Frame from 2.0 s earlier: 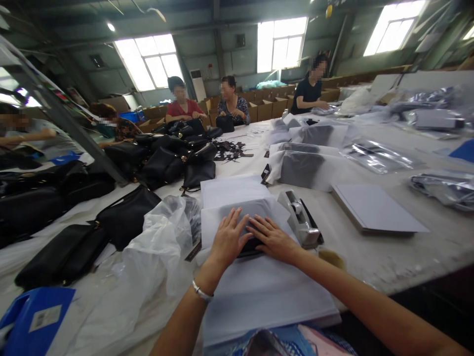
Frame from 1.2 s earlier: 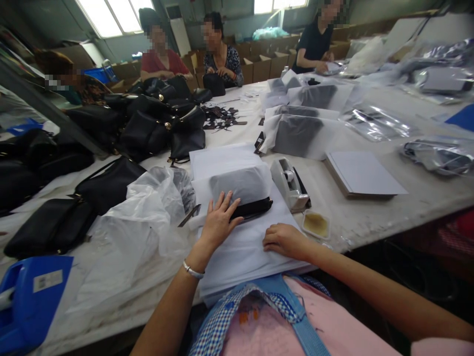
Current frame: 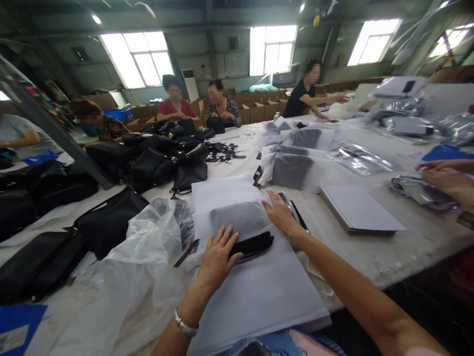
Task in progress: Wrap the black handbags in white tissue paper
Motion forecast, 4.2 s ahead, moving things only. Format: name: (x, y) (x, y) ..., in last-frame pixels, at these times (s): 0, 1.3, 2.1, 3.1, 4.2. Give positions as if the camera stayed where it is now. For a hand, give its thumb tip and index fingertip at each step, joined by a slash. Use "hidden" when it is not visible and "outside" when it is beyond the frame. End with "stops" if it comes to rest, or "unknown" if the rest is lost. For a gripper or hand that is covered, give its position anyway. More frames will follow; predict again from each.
left hand: (240, 253)/(239, 234) (240, 254)/(239, 235) (231, 233)/(231, 231) (224, 232)/(226, 230) (241, 234)/(243, 221)
right hand: (264, 201)/(268, 191) (267, 303)/(268, 302) (249, 232)/(247, 218) (258, 220)/(257, 220) (286, 205)/(285, 200)

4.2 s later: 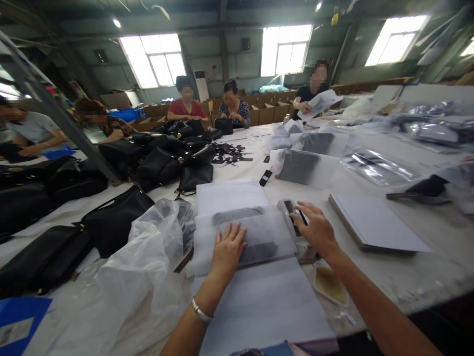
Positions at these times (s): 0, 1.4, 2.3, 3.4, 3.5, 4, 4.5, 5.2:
piece of clear tape: hidden (320, 252) (248, 213) (255, 217) (255, 217) (255, 217) (255, 217) hidden
piece of clear tape: hidden hidden hidden (313, 249) (311, 257) (324, 249) (257, 226) (230, 223)
left hand: (243, 243)/(246, 228) (243, 243)/(246, 228) (242, 242)/(246, 228) (243, 243)/(245, 229) (243, 243)/(245, 229) (243, 243)/(245, 229) (223, 233)/(223, 216) (223, 234)/(219, 217)
right hand: (293, 216)/(292, 209) (329, 255)/(321, 254) (254, 218)/(258, 211) (318, 253)/(316, 251) (317, 258)/(315, 258) (331, 251)/(323, 248) (259, 230)/(260, 229) (230, 220)/(230, 206)

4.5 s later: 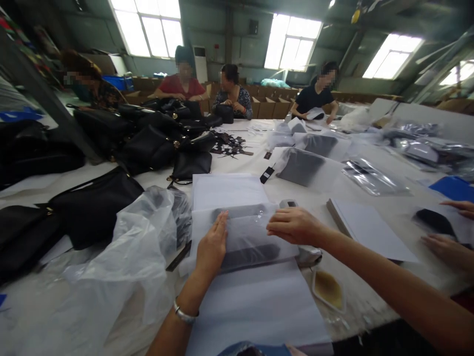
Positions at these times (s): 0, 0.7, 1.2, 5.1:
black handbag: (243, 237) (244, 238) (244, 235) (309, 181)
black handbag: (95, 206) (95, 206) (95, 206) (301, 248)
white tissue paper sheet: (243, 238) (244, 239) (242, 236) (310, 181)
piece of clear tape: (267, 227) (231, 219) hidden hidden
left hand: (224, 231)/(227, 212) (224, 232)/(221, 213) (244, 230)/(241, 214) (271, 256)/(267, 236)
right hand: (270, 233)/(269, 231) (233, 217)/(233, 202) (255, 267)/(246, 235) (323, 245)/(297, 257)

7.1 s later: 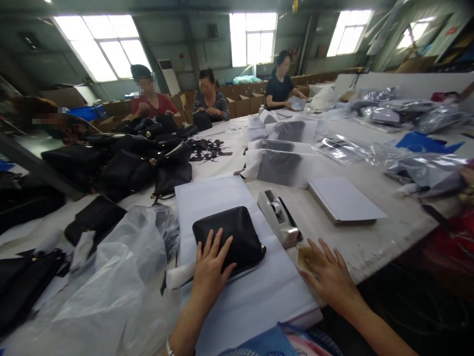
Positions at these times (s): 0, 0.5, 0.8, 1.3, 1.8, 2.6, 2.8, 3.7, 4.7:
white tissue paper sheet: (241, 285) (241, 285) (206, 199) (198, 197) (210, 199) (222, 234) (223, 237) stops
left hand: (229, 261)/(232, 238) (227, 262)/(228, 232) (232, 263)/(229, 231) (228, 256)/(223, 228) (202, 215)/(208, 218) (230, 256)/(230, 238) (233, 269)/(236, 248) (226, 267)/(226, 245) (211, 260)/(218, 256)
right hand: (302, 271)/(302, 261) (232, 198)/(229, 189) (224, 190)/(228, 182) (223, 183)/(222, 184) (247, 219)/(238, 212) (256, 249)/(242, 249) (264, 260)/(251, 260) (250, 265)/(251, 268) unknown

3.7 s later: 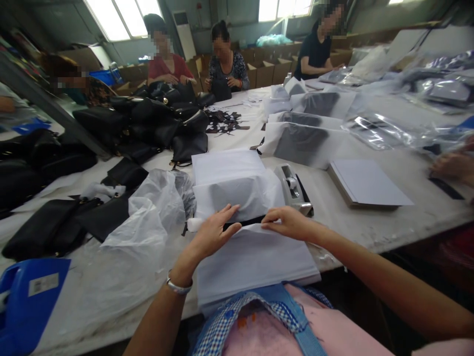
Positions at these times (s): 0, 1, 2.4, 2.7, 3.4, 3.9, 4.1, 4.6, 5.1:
piece of clear tape: hidden hidden hidden (303, 204) (308, 217) (321, 208) (304, 202) (250, 190) (253, 186)
left hand: (240, 224)/(240, 207) (225, 219)/(231, 216) (248, 227)/(248, 207) (247, 226)/(247, 207) (246, 226)/(247, 207) stops

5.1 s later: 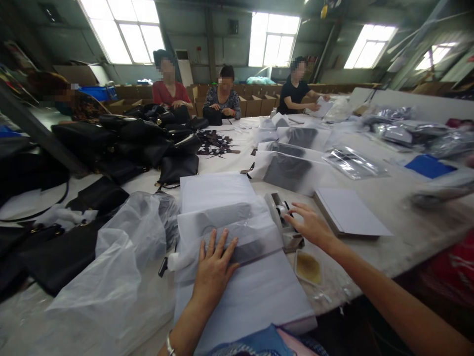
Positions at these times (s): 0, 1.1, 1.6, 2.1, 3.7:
black handbag: (230, 234) hidden (226, 236) (226, 239) (222, 199)
white tissue paper sheet: (230, 236) hidden (226, 238) (226, 240) (220, 199)
piece of clear tape: hidden (300, 241) (299, 236) (213, 230) hidden
right hand: (285, 215)/(287, 213) (306, 243)/(301, 243) (314, 239)/(298, 235) (217, 238)/(225, 236) (236, 193)/(232, 177)

